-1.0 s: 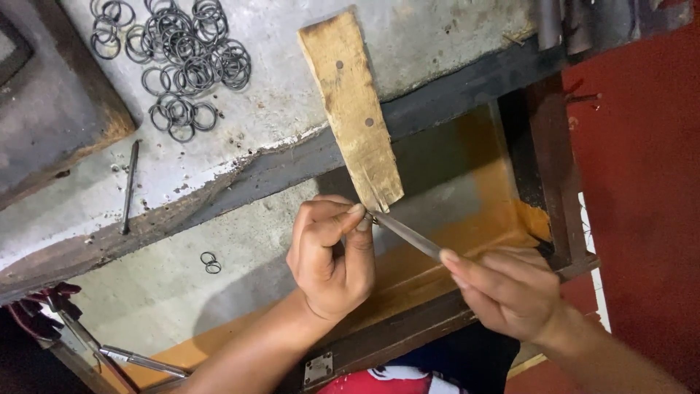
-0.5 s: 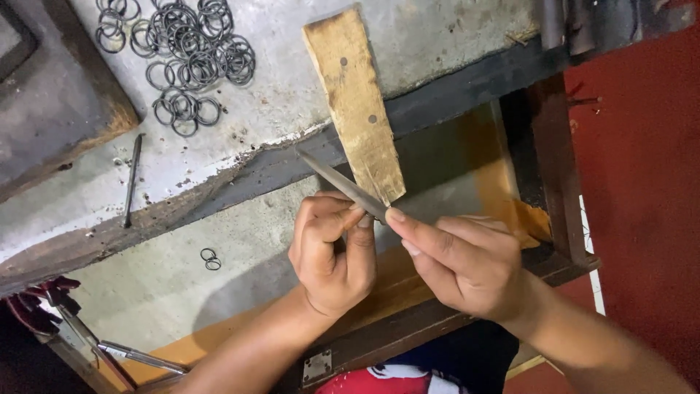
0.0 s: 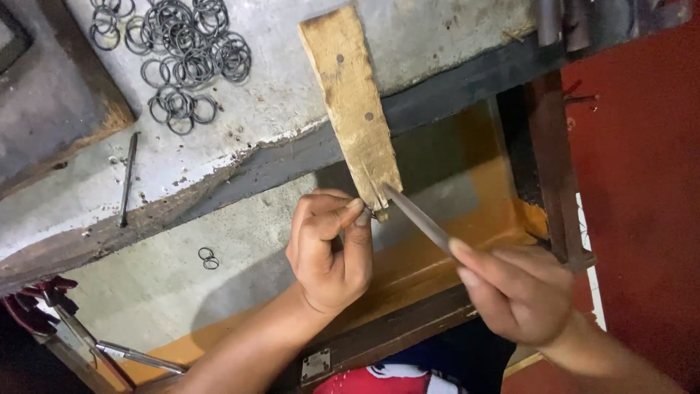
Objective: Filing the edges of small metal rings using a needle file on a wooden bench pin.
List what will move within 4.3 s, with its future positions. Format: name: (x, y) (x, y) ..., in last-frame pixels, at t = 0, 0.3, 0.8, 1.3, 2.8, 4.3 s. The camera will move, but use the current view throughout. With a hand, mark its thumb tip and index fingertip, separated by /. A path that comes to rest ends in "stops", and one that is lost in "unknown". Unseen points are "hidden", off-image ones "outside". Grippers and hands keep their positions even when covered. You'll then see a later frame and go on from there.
steel needle file: (429, 228) (347, 183) (362, 199) (347, 182) (428, 236) (424, 250)
small metal ring: (369, 212) (368, 213) (367, 211) (369, 213) (367, 210) (398, 309)
left hand: (359, 210)/(355, 212) (359, 212)/(353, 211) (357, 211)/(353, 212) (360, 212)/(353, 213) (359, 209)/(352, 211) (387, 311)/(390, 299)
right hand: (467, 265)/(457, 246) (407, 235)/(395, 207) (415, 242)/(405, 222) (407, 234)/(393, 208) (463, 272)/(457, 251) (403, 331)/(418, 308)

